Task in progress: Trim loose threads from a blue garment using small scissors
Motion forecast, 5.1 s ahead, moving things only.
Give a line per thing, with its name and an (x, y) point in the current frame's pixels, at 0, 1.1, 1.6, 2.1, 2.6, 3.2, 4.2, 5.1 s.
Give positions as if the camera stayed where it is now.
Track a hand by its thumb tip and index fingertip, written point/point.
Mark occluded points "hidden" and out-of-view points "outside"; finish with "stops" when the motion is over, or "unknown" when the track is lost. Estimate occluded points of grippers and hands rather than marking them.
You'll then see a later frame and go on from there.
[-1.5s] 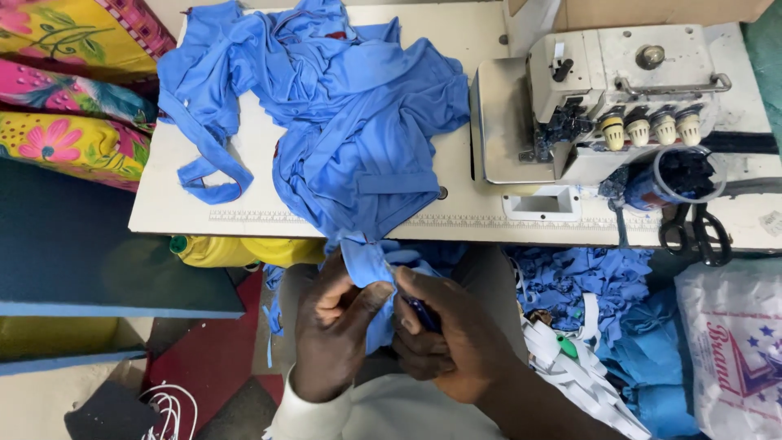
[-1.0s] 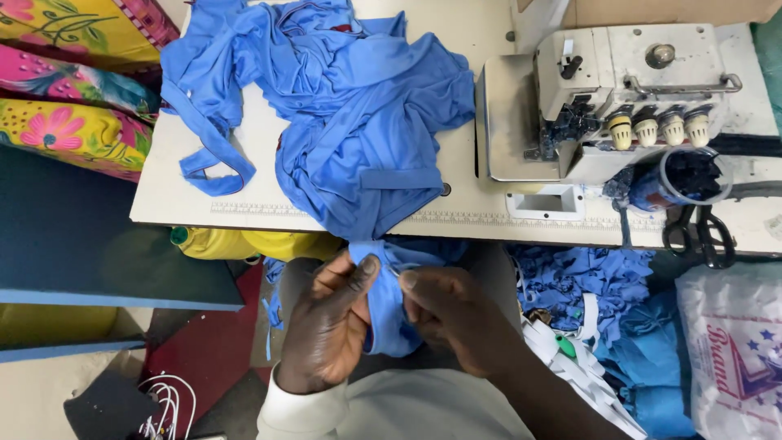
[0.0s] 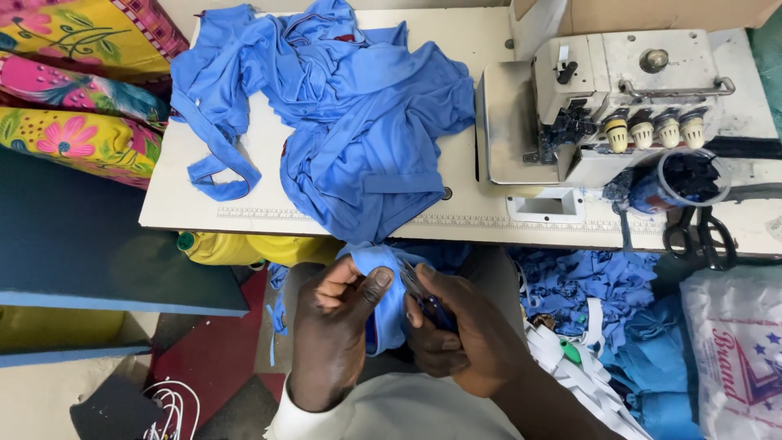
blue garment: (384, 287) (390, 284) (385, 280) (391, 279) (384, 270) (395, 291) (392, 282) (383, 274)
left hand: (393, 272)/(398, 272) (372, 255)/(381, 239) (379, 264)/(393, 263) (401, 271)/(415, 270) (395, 282)/(401, 273) (381, 269)/(388, 260) (398, 274)/(400, 281) (390, 271)/(384, 303)
right hand: (423, 268)/(414, 325) (420, 289)/(422, 335) (430, 266)/(418, 321) (433, 260)/(424, 319) (417, 273)/(426, 331) (406, 289)/(439, 322) (422, 275)/(423, 328) (422, 282)/(409, 334)

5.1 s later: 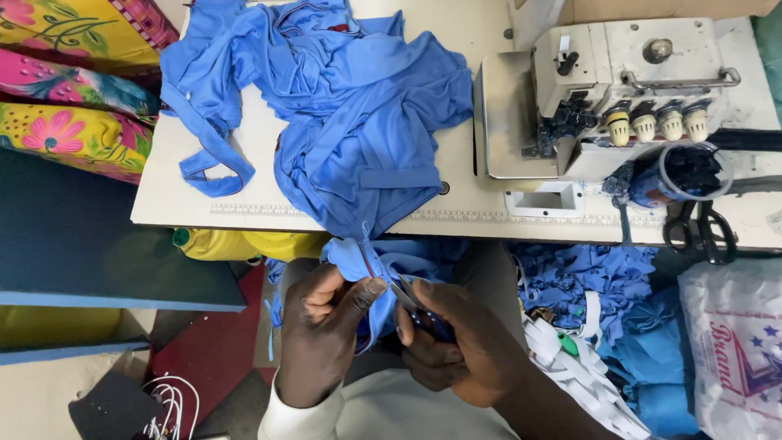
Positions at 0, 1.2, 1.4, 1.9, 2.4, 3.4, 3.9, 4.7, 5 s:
small blue-handled thread snips: (417, 310) (411, 290) (391, 288) (409, 307) (414, 309) (425, 307) (420, 304) (422, 293) (412, 291)
left hand: (386, 273)/(380, 306) (389, 275)/(390, 277) (355, 271)/(371, 277) (362, 264)/(362, 284) (362, 264)/(364, 303) (394, 271)/(408, 294) (383, 274)/(395, 281) (400, 274)/(409, 297) (384, 276)/(392, 279)
right hand: (419, 283)/(407, 337) (416, 271)/(401, 317) (402, 285)/(391, 333) (418, 299)/(399, 343) (421, 282)/(379, 322) (409, 270)/(413, 322) (422, 275)/(409, 332) (416, 248)/(413, 314) (415, 262)/(400, 309)

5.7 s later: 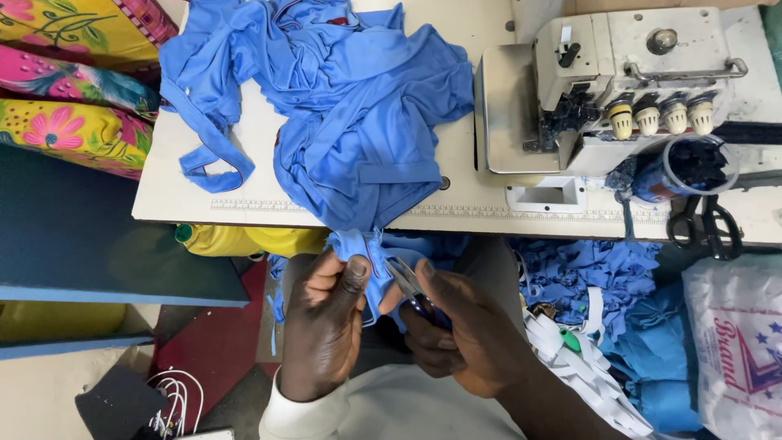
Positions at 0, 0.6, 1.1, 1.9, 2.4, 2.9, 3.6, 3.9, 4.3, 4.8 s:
blue garment: (376, 266) (376, 266) (376, 259) (384, 278) (378, 309) (394, 296) (347, 284) (332, 273) (335, 268) (345, 261)
small blue-handled thread snips: (417, 297) (416, 299) (418, 286) (421, 270) (397, 257) (403, 229) (393, 269) (372, 294) (371, 300) (372, 303)
left hand: (361, 260)/(373, 281) (365, 264)/(370, 287) (387, 269)/(394, 285) (354, 261)/(361, 235) (388, 314)/(386, 250) (375, 287)/(351, 320) (337, 265)/(329, 253) (322, 259)/(333, 250) (326, 259)/(334, 257) (332, 252)/(331, 243)
right hand: (426, 264)/(385, 309) (424, 266)/(381, 309) (421, 255)/(405, 313) (404, 284)/(421, 301) (381, 273)/(353, 261) (385, 236)/(418, 249) (393, 286)/(374, 302) (381, 285)/(354, 317) (380, 281)/(353, 323) (383, 287)/(382, 338)

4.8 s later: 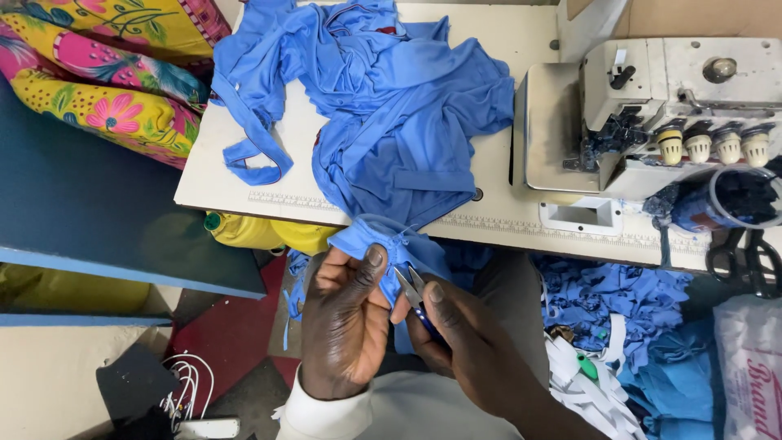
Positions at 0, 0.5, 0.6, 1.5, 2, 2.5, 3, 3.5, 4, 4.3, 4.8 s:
blue garment: (393, 260) (398, 260) (399, 260) (399, 258) (400, 256) (407, 266) (399, 275) (396, 278) (401, 276) (399, 278) (407, 285)
small blue-handled thread snips: (418, 304) (419, 304) (421, 303) (422, 303) (426, 297) (459, 290) (451, 316) (439, 313) (437, 308) (447, 318) (436, 304)
left hand: (382, 251)/(381, 242) (384, 254)/(384, 242) (388, 255)/(385, 238) (384, 257)/(385, 236) (390, 260)/(387, 239) (394, 259)/(395, 232) (388, 269)/(382, 253) (395, 275)/(383, 268) (411, 286)/(396, 278) (419, 293)/(401, 283) (401, 278)/(415, 282)
right hand: (431, 289)/(424, 340) (428, 286)/(428, 336) (432, 279)/(429, 348) (431, 281)/(434, 346) (431, 275)/(436, 345) (480, 262)/(444, 324) (477, 300)/(423, 340) (457, 292)/(401, 304) (455, 291)/(409, 323) (436, 291)/(442, 342) (434, 278)/(431, 328)

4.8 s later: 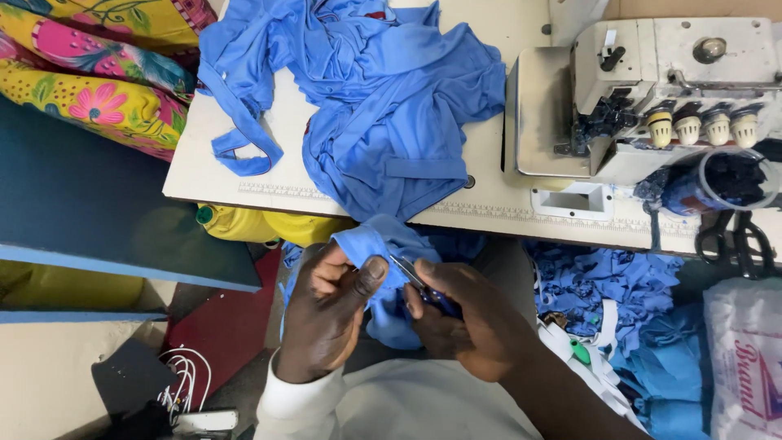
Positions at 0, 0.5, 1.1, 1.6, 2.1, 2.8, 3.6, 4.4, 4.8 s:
blue garment: (391, 269) (392, 263) (396, 261) (405, 261) (405, 261) (409, 257) (401, 260) (408, 259) (410, 258)
small blue-handled thread snips: (423, 288) (427, 296) (436, 285) (436, 288) (434, 290) (439, 296) (441, 287) (440, 294) (434, 296)
left hand: (384, 262)/(400, 266) (390, 265)/(416, 265) (421, 277)/(425, 282) (392, 249)/(395, 261) (402, 259)/(416, 249) (404, 254)/(421, 258) (414, 274)/(436, 275) (390, 254)/(395, 254) (394, 256)/(398, 263)
right hand: (420, 262)/(418, 313) (429, 267)/(410, 320) (434, 253)/(424, 304) (456, 266)/(415, 309) (451, 263)/(411, 313) (451, 264)/(420, 319) (432, 260)/(440, 313) (455, 263)/(417, 315) (443, 265)/(412, 317)

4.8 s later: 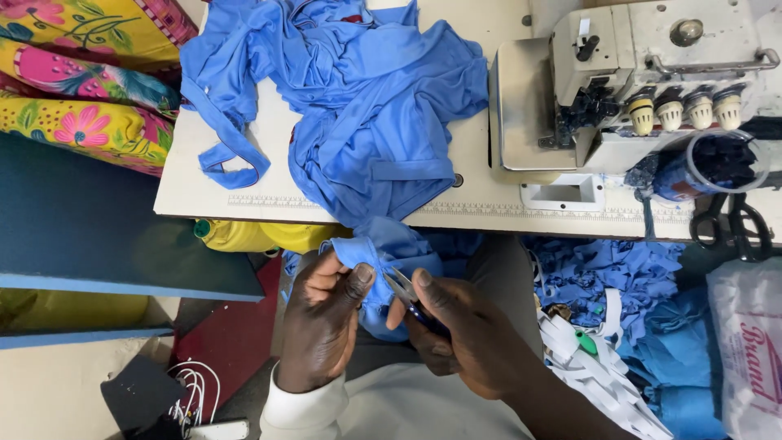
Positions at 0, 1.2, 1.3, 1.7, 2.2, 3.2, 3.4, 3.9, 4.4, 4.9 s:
blue garment: (386, 266) (380, 263) (380, 263) (377, 266) (390, 276) (399, 265) stops
small blue-handled thread snips: (414, 303) (417, 296) (417, 298) (420, 302) (421, 302) (422, 302) (421, 302) (421, 298) (432, 301) (434, 304)
left hand: (370, 266)/(375, 272) (383, 269)/(385, 270) (383, 271)/(384, 275) (390, 279)/(395, 270) (371, 274)/(365, 265) (394, 276)/(394, 276) (395, 283)/(396, 280) (387, 273)/(403, 261) (390, 274)/(385, 244) (398, 275)/(394, 255)
right hand: (421, 271)/(393, 325) (419, 260)/(398, 320) (416, 264)/(400, 321) (408, 264)/(414, 322) (395, 287)/(412, 329) (422, 272)/(405, 325) (420, 277)/(408, 325) (410, 275)/(415, 325) (427, 275)/(418, 324) (430, 276)/(413, 330)

